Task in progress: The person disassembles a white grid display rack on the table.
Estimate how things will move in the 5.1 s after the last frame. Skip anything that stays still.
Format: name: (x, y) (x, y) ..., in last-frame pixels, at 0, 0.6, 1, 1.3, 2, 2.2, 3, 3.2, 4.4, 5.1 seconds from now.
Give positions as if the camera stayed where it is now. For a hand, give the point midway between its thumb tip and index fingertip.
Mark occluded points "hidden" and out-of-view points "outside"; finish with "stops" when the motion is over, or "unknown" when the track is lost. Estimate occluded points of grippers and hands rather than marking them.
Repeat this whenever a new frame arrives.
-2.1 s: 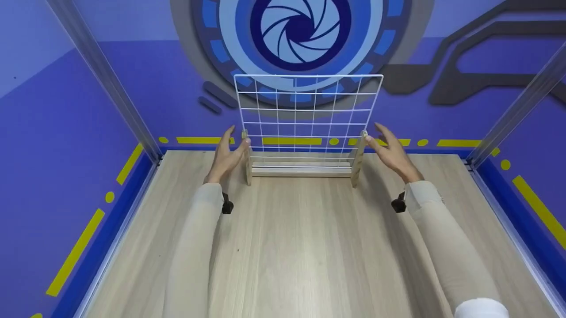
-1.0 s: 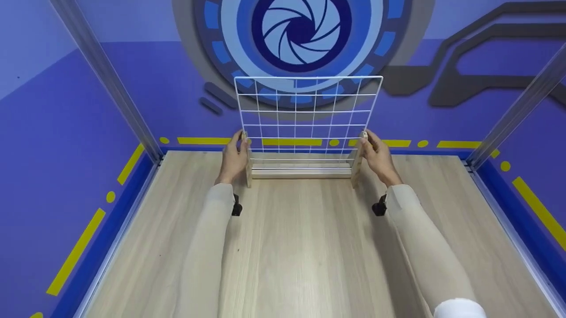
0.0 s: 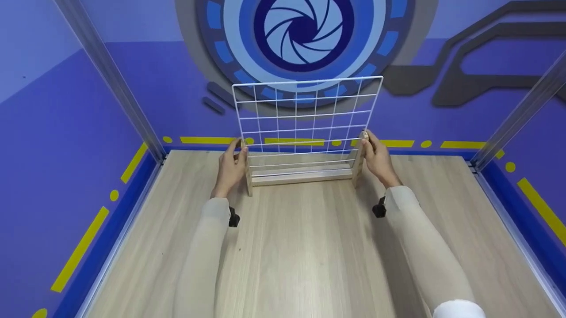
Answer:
white wire grid panel: (305, 132) (304, 135) (303, 136) (299, 139) (287, 142) (284, 142) (264, 149) (259, 149) (234, 159) (232, 159)
wooden rack stand: (302, 177) (302, 180) (301, 181) (297, 183) (289, 186) (286, 187) (270, 190) (266, 191) (247, 199) (246, 200)
left hand: (248, 146) (247, 152) (247, 156) (242, 160) (231, 169) (228, 171) (210, 184) (207, 188) (187, 209) (188, 208)
right hand: (367, 137) (366, 138) (365, 137) (359, 137) (346, 135) (342, 135) (321, 133) (315, 133) (287, 132) (286, 133)

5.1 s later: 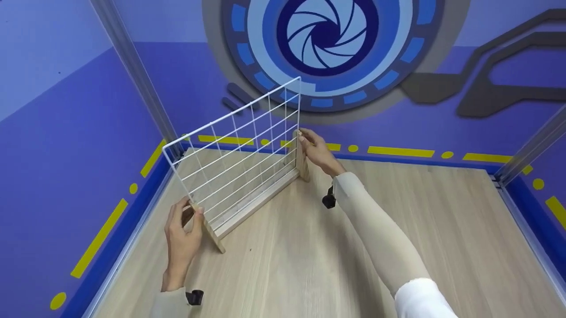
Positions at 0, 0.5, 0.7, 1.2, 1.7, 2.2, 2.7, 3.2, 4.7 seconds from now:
right hand: (303, 137) (305, 142) (304, 145) (277, 156) (259, 161) (253, 162) (253, 160) (253, 160) (252, 151)

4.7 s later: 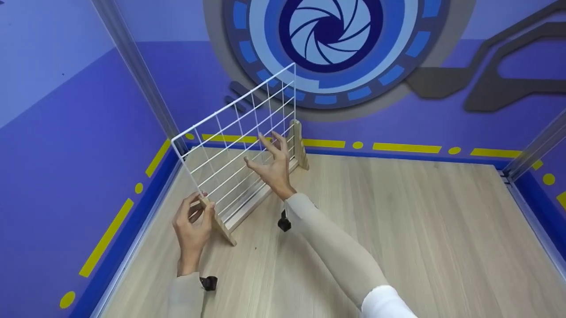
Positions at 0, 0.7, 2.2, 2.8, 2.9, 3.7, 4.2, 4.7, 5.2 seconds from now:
white wire grid panel: (251, 148) (249, 141) (243, 124) (240, 114) (240, 113) (236, 109) (234, 105) (230, 109) (239, 110)
right hand: (256, 149) (255, 142) (252, 127) (251, 118) (251, 116) (248, 113) (246, 109) (244, 108) (252, 109)

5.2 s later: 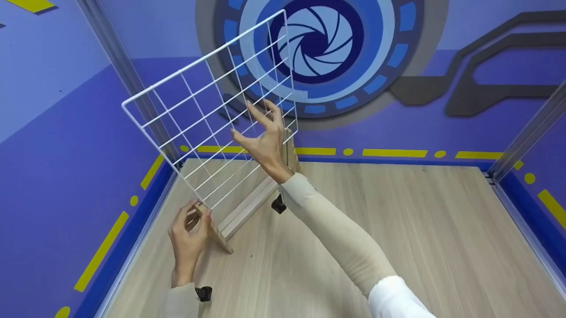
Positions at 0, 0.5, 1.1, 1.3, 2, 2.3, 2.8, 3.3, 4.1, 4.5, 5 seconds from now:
white wire grid panel: (231, 121) (242, 122) (255, 128) (261, 130) (290, 138) (304, 141) (319, 144) (335, 147) (357, 161) (362, 168) (365, 175)
right hand: (243, 120) (255, 122) (267, 129) (272, 131) (301, 139) (313, 141) (329, 144) (343, 146) (361, 159) (366, 163) (369, 171)

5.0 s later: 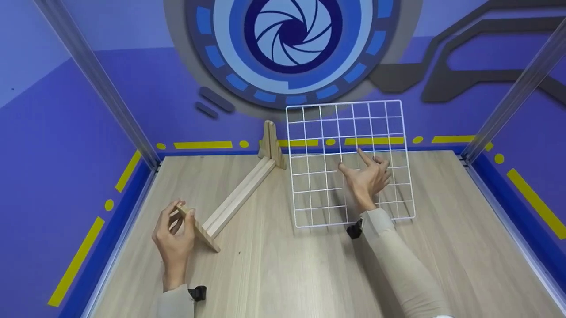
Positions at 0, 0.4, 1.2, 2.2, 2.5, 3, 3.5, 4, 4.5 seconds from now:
white wire grid panel: (348, 164) (351, 168) (353, 176) (354, 183) (355, 186) (354, 187) stops
right hand: (352, 159) (352, 164) (354, 172) (353, 181) (354, 182) (354, 185) stops

